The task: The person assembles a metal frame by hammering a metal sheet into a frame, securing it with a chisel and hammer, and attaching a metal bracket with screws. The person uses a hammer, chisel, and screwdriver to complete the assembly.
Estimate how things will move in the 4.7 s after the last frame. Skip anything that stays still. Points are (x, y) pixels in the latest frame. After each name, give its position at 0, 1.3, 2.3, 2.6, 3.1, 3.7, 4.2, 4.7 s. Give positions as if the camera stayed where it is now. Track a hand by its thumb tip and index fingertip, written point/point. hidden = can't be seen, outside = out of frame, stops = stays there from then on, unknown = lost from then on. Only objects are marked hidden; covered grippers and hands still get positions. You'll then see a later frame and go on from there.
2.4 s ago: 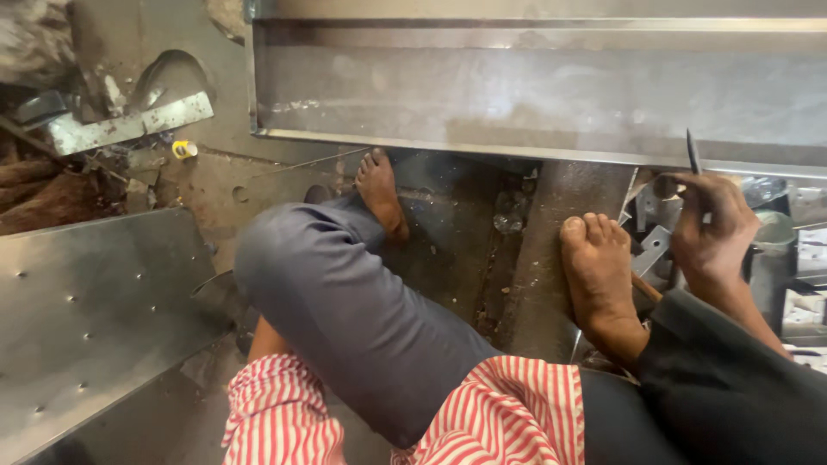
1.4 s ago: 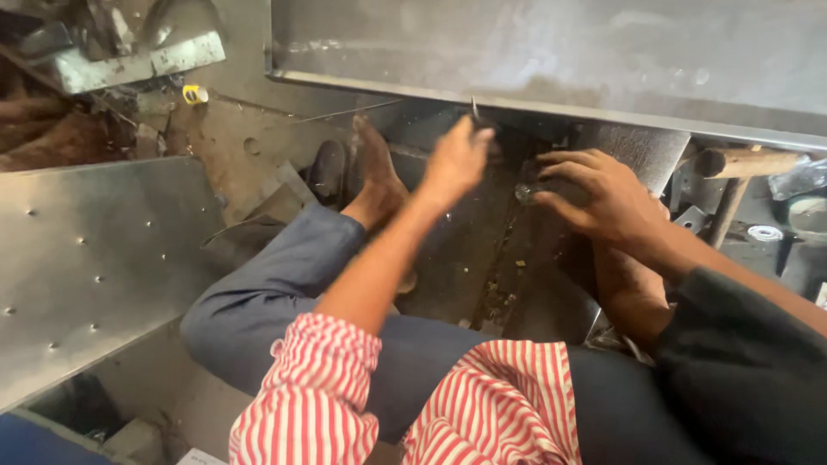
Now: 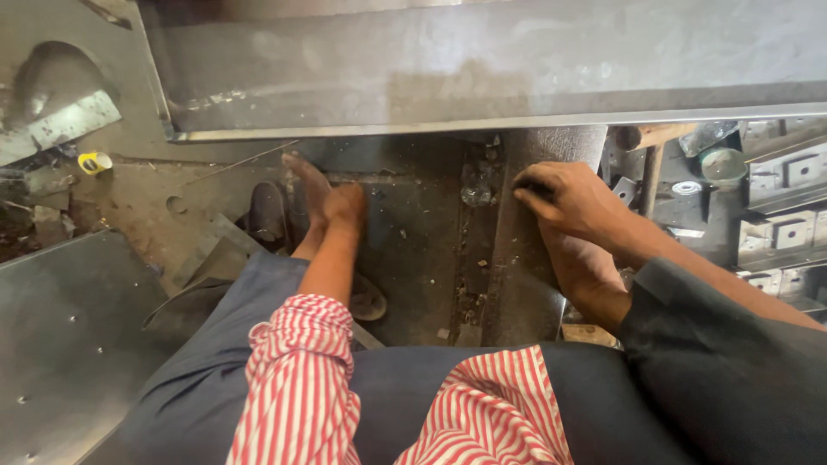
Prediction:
dark pointed metal punch: hidden hidden hidden hidden (524, 203) (658, 209) hidden hidden
left hand: (326, 187)/(312, 167) (336, 189)/(321, 168) (336, 187)/(307, 162) (363, 211)/(356, 205) (484, 228)/(473, 214) (631, 205)/(625, 186) (611, 190)/(603, 174) (600, 163)/(594, 150)
right hand: (518, 199)/(518, 186) (524, 197)/(523, 182) (527, 200)/(527, 187) (537, 199)/(536, 185) (594, 213)/(583, 172) (665, 208)/(663, 211) (787, 205)/(801, 210) (825, 201)/outside

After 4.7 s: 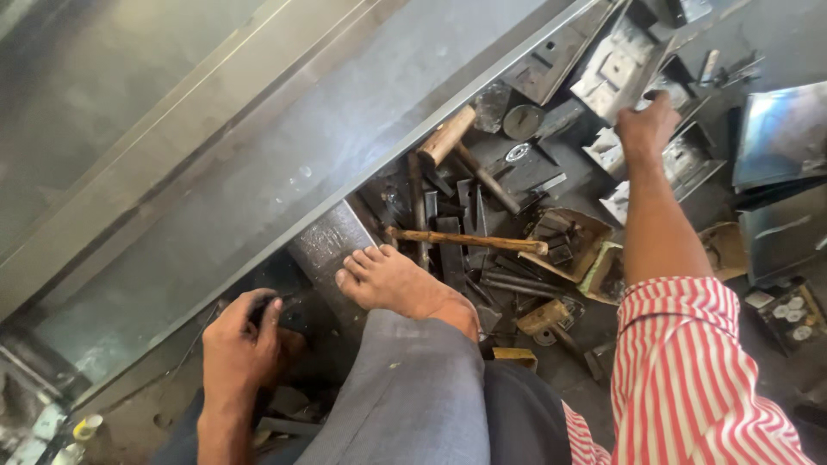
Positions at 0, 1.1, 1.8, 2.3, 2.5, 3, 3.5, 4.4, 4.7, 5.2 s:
steel lock bracket with holes: (620, 70) (344, 149) (135, 282) (115, 305) (116, 306) (126, 300) (118, 306) (228, 222) (259, 208) (270, 210)
thin marking stick: hidden hidden hidden hidden hidden hidden hidden (548, 147) (531, 126) hidden
left hand: (278, 303)/(270, 293) (181, 322)/(169, 312) (205, 284)/(196, 276) (200, 295)/(193, 292) (201, 295)/(192, 292) (203, 290)/(193, 285) (201, 293)/(187, 289) (284, 231)/(250, 199) (294, 228)/(262, 194) (299, 227)/(267, 196)
right hand: (629, 111)/(647, 109) (496, 157)/(494, 152) (307, 202)/(313, 181) (302, 221)/(294, 217) (297, 222)/(294, 218) (300, 222)/(296, 216) (299, 226)/(295, 217) (548, 147)/(555, 140) (532, 130)/(539, 127) (533, 114)/(547, 112)

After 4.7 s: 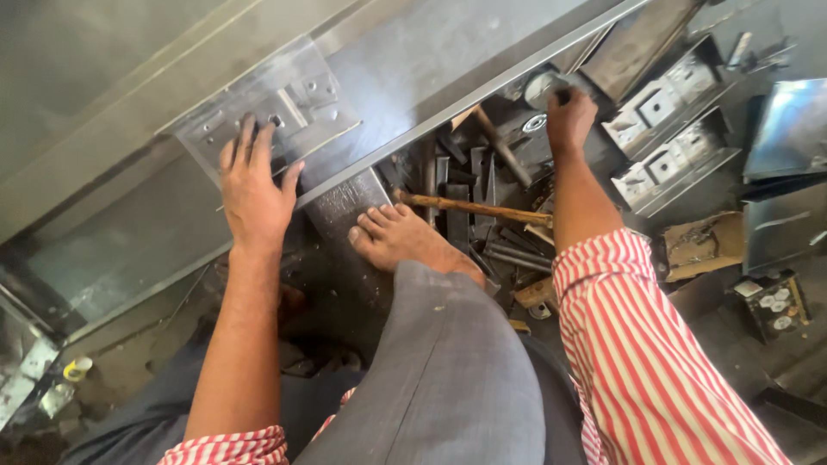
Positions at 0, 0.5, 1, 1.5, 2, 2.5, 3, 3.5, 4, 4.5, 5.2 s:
steel lock bracket with holes: (267, 121) (272, 126) (270, 124) (268, 126) (265, 130) (273, 129) (260, 140) (268, 145) (268, 144) (273, 139) (278, 137)
thin marking stick: (553, 90) hidden hidden hidden hidden hidden (605, 104) (300, 121) (278, 126) (281, 125) (273, 140)
left hand: (300, 167)/(269, 125) (306, 166)/(274, 127) (303, 166)/(272, 126) (303, 167)/(271, 128) (301, 170)/(268, 131) (305, 169)/(272, 129) (302, 180)/(247, 136) (306, 179)/(253, 136) (306, 179)/(251, 134) (311, 177)/(260, 130) (309, 172)/(267, 126)
right hand: (553, 95)/(561, 93) (555, 80)/(569, 79) (554, 81)/(566, 83) (557, 71)/(572, 66) (561, 84)/(568, 79) (552, 90)/(558, 86) (608, 105)/(619, 96) (311, 126)/(301, 113) (281, 129)/(272, 124) (282, 130)/(273, 123) (281, 144)/(269, 135)

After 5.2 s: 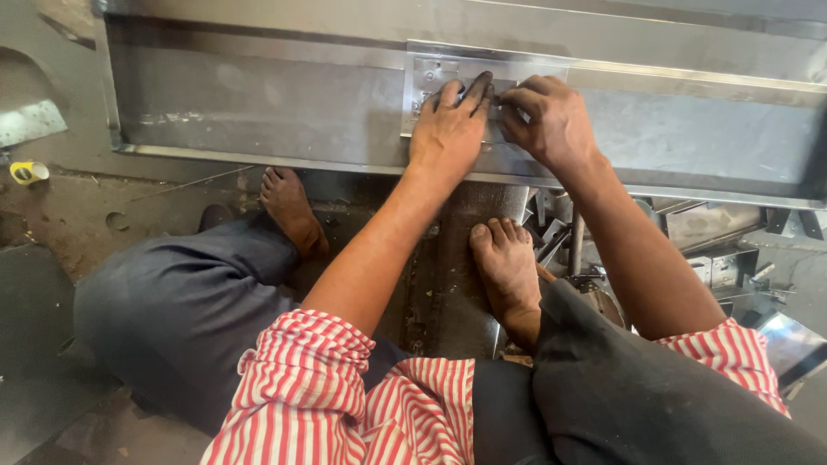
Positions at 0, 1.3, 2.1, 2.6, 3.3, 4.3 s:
steel lock bracket with holes: (486, 98) (485, 94) (491, 86) (484, 86) (470, 91) (466, 56)
thin marking stick: (501, 99) (508, 95) (672, 208) (654, 201) (691, 175) (427, 51)
left hand: (483, 142)/(486, 83) (500, 139)/(487, 83) (504, 138)/(493, 82) (498, 128)/(494, 81) (489, 122)/(480, 81) (507, 93)/(491, 63)
right hand: (504, 107)/(503, 93) (503, 100)/(504, 88) (678, 215)/(682, 214) (651, 204)/(656, 204) (682, 186)/(687, 176) (420, 62)/(411, 50)

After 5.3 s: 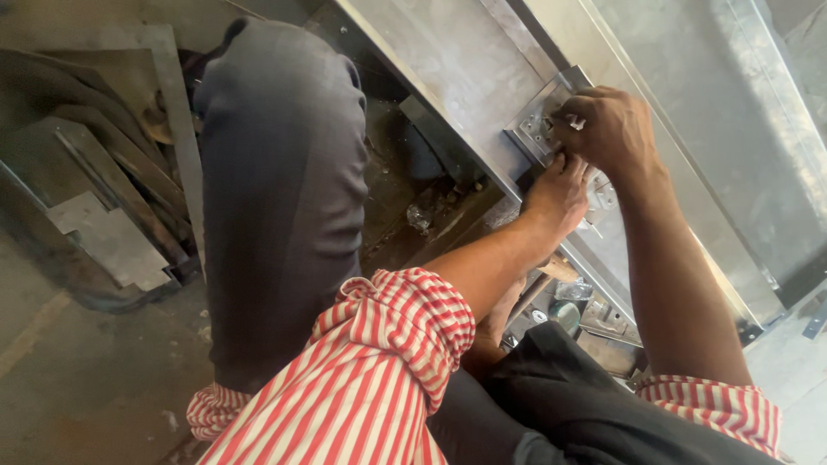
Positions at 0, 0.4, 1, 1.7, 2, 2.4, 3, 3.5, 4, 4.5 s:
steel lock bracket with holes: (563, 149) (561, 147) (559, 145) (566, 136) (573, 136) (578, 139) (577, 146) (603, 219) (693, 348) (690, 339)
thin marking stick: (567, 123) (567, 127) (561, 125) hidden hidden hidden hidden (729, 357) (558, 363) hidden
left hand: (571, 200)/(575, 173) (569, 200)/(574, 173) (569, 201)/(574, 173) (571, 202)/(578, 178) (573, 204)/(581, 179) (571, 208)/(582, 178) (567, 206)/(575, 178) (584, 224)/(594, 209) (557, 307)/(603, 288) (546, 297)/(594, 286)
right hand: (558, 120)/(564, 115) (557, 128)/(562, 121) (558, 128)/(560, 122) (541, 130)/(543, 123) (538, 117)/(549, 124) (547, 129)/(545, 121) (539, 136)/(539, 133) (720, 366)/(726, 357) (564, 362)/(564, 362) (570, 374)/(570, 374)

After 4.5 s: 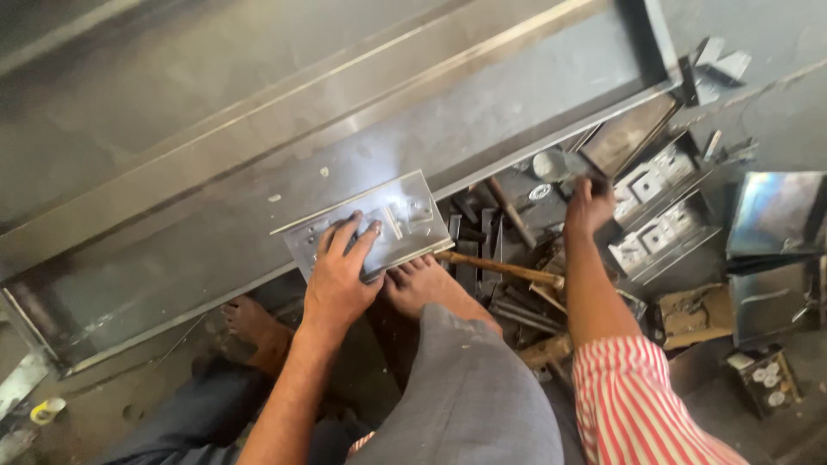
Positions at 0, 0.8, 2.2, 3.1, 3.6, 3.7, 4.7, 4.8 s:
steel lock bracket with holes: (370, 232) (360, 241) (530, 212) (665, 135) stops
left hand: (381, 269)/(379, 221) (366, 283)/(361, 236) (478, 284)/(492, 267) (428, 277)/(431, 262) (429, 276)/(433, 261) (430, 276)/(433, 262) (451, 273)/(456, 258) (452, 273)/(457, 258)
right hand: (588, 176)/(590, 174) (392, 209)/(392, 199) (565, 232)/(564, 226) (585, 192)/(585, 188) (564, 187)/(567, 176) (540, 201)/(541, 187) (477, 228)/(479, 215) (480, 223)/(481, 215)

